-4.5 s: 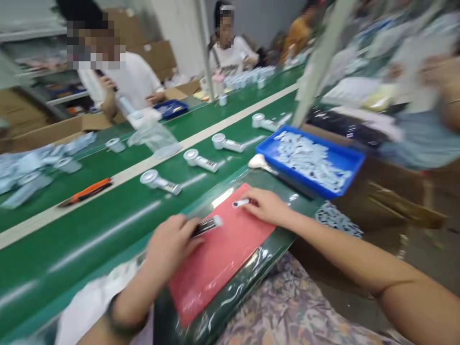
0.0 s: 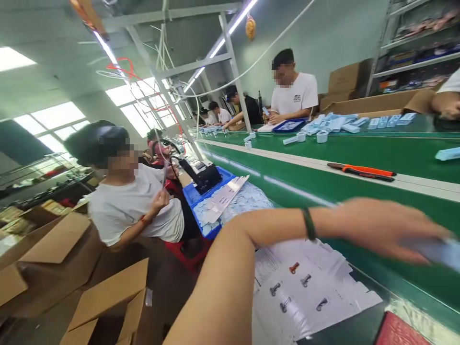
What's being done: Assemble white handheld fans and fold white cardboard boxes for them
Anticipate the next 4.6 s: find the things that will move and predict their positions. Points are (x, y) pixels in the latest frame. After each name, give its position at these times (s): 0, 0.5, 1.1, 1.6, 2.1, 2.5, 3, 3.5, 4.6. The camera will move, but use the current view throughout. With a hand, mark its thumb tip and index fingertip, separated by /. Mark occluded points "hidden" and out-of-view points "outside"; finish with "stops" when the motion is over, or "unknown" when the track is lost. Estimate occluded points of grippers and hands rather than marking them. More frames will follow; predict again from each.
white handheld fan: (440, 252) outside outside hidden hidden outside outside stops

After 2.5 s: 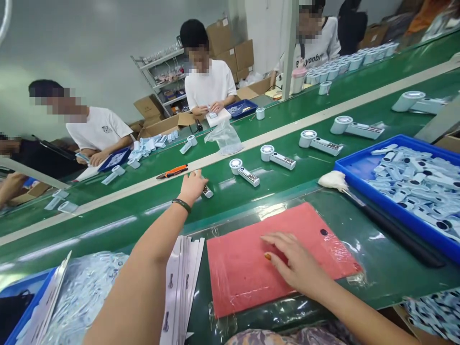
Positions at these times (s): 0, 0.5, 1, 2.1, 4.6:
white handheld fan: (204, 188) (245, 168) stops
white cardboard fan box: (175, 292) (175, 292) (160, 320) outside (380, 271)
left hand: (202, 183)/(211, 181) (180, 322)/(160, 287) outside/(173, 326) outside/(252, 343) (302, 222)/(292, 195)
right hand: (269, 251)/(259, 241) (260, 266)/(254, 259) (197, 265)/(202, 267) outside (282, 259)/(297, 198)

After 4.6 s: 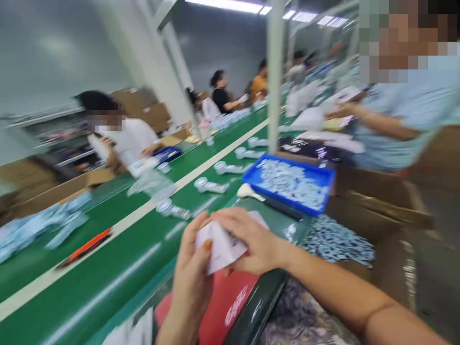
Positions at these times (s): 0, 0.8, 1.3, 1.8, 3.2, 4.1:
white cardboard fan box: (224, 243) (207, 281) (139, 277) (119, 220) (162, 202) (162, 202)
white cardboard fan box: (133, 331) (133, 331) (133, 331) (133, 331) outside outside
left hand: (211, 238)/(205, 220) (201, 258)/(197, 227) (174, 265)/(157, 238) (109, 330)/(103, 305) outside outside/(129, 336)
right hand: (210, 281)/(200, 222) (227, 305)/(214, 240) (219, 272)/(207, 242) (139, 237)/(151, 208) outside outside/(196, 343)

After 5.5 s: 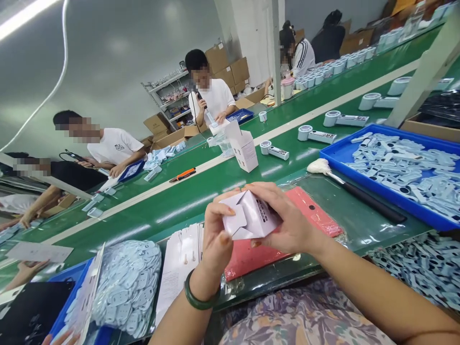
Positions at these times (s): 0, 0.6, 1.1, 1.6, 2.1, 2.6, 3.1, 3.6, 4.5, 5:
white cardboard fan box: (249, 215) (266, 223) (254, 186) (230, 147) (235, 147) stops
white cardboard fan box: (180, 268) (180, 268) (180, 268) (180, 268) (180, 268) (174, 281) (221, 296) (244, 297) hidden hidden
left hand: (235, 232)/(231, 213) (252, 218)/(249, 202) (222, 210)/(208, 190) (199, 242)/(190, 227) (196, 279)/(185, 256) (192, 274)/(176, 253) (226, 277)/(232, 251) (258, 325)/(243, 250) (256, 247)/(217, 203) (263, 239)/(255, 223)
right hand: (249, 248)/(245, 188) (260, 242)/(252, 201) (261, 224)/(255, 204) (220, 170)/(227, 159) (217, 216)/(218, 215) (208, 232)/(208, 230) (264, 301)/(250, 293) (263, 250)/(260, 248) (259, 221)/(260, 181) (261, 215)/(255, 214)

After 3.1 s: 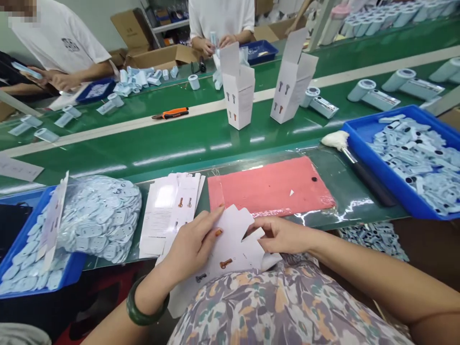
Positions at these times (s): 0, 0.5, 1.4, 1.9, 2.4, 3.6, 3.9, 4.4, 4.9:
white cardboard fan box: (219, 251) (250, 255) (342, 196) (341, 181) (302, 153) (274, 163) (236, 132) (246, 97) (238, 90)
left hand: (215, 229)/(224, 206) (243, 270)/(237, 207) (268, 208)/(264, 133) (278, 201)/(346, 177) (298, 197)/(276, 149) (283, 187)/(253, 117) (203, 126)/(205, 121) (180, 204)/(170, 179) (182, 232)/(174, 206)
right hand: (251, 252)/(237, 243) (265, 211)/(256, 208) (294, 179)/(333, 116) (318, 170)/(297, 169) (306, 203)/(341, 95) (302, 196)/(327, 126) (250, 148)/(247, 137) (238, 114)/(255, 95) (239, 119)/(259, 104)

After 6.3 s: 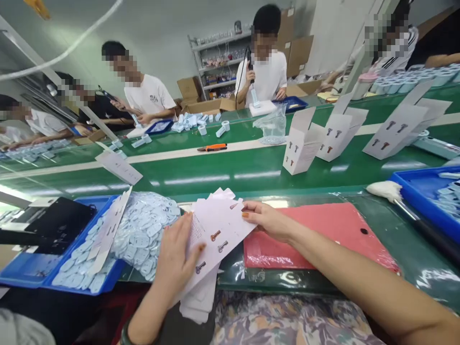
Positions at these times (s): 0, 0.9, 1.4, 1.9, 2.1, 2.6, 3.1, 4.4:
white cardboard fan box: (212, 240) (284, 304) (304, 310) (344, 241) (386, 244) (350, 222) (380, 222) (344, 223)
left hand: (202, 245)/(198, 218) (259, 273)/(274, 246) outside/(297, 270) (278, 263)/(272, 200) (296, 248)/(314, 201) (302, 235)/(366, 221) (346, 245)/(313, 214) (335, 258)/(304, 176)
right hand: (237, 217)/(234, 216) (319, 323)/(287, 294) (297, 291)/(283, 272) (394, 283)/(355, 251) (388, 223)/(396, 190) (330, 211)/(326, 210) (344, 264)/(374, 181) (336, 254)/(371, 188)

